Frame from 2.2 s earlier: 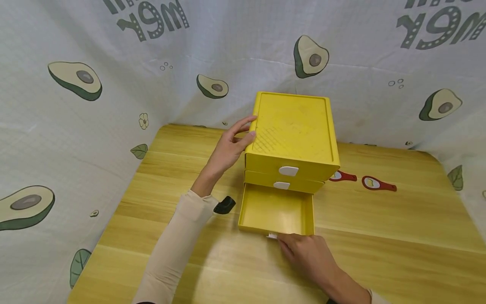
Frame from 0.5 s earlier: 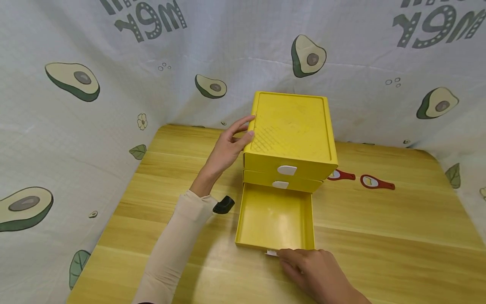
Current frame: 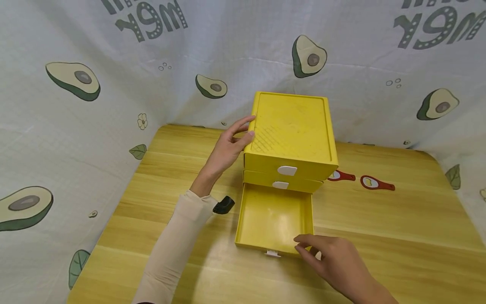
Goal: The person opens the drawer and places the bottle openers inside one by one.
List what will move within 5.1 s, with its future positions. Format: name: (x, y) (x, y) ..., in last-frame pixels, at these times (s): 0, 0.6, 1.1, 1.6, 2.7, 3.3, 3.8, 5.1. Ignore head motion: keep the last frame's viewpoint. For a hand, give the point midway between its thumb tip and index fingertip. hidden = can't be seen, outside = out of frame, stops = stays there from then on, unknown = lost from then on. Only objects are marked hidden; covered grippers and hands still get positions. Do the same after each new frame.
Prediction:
red bottle opener: (340, 176) (340, 176) (340, 176) (340, 176) (338, 174) (341, 177) (344, 184) (341, 207)
right hand: (304, 247) (337, 221) (356, 200) (354, 184) (342, 178) (343, 182) (346, 186) (344, 211)

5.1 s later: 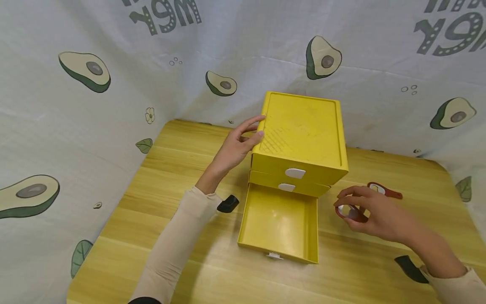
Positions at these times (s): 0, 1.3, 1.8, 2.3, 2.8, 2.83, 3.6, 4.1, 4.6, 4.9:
red bottle opener: (352, 214) (307, 221) (287, 219) (266, 214) (260, 212) stops
right hand: (352, 218) (305, 223) (288, 223) (268, 218) (262, 218) (262, 218) (279, 222) (292, 226) (306, 227) (313, 223)

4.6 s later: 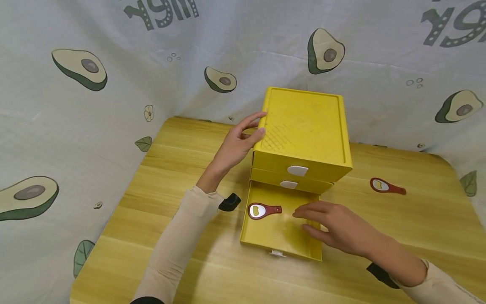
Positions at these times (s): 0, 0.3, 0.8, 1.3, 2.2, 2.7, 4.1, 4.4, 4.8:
red bottle opener: (387, 187) (387, 187) (387, 187) (387, 187) (385, 186) (383, 187) (376, 190) (373, 190) (368, 196)
right hand: (309, 225) (316, 222) (335, 215) (359, 200) (383, 185) (381, 187) (375, 189) (371, 192) (365, 199)

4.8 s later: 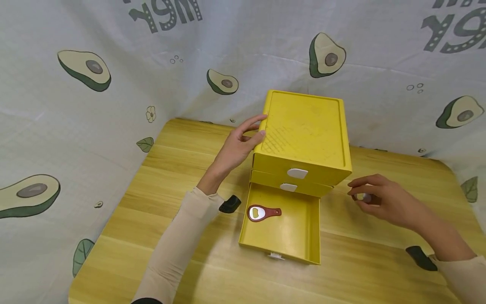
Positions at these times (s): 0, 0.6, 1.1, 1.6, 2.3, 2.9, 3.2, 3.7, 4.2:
red bottle opener: (368, 199) (348, 205) (323, 216) (304, 221) (294, 225) stops
right hand: (365, 203) (348, 215) (324, 231) (304, 236) (295, 232) (307, 226) (316, 229) (315, 263) (291, 275)

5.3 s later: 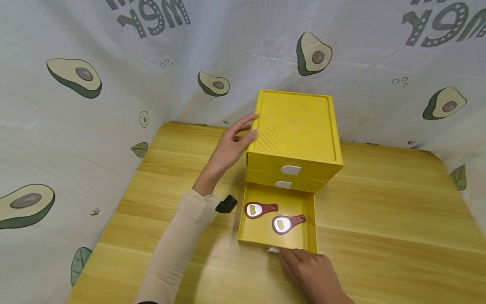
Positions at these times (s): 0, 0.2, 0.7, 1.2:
yellow plastic drawer: (279, 217) (278, 213) (279, 203) (279, 197)
right hand: (290, 260) (291, 252) (291, 235) (292, 220)

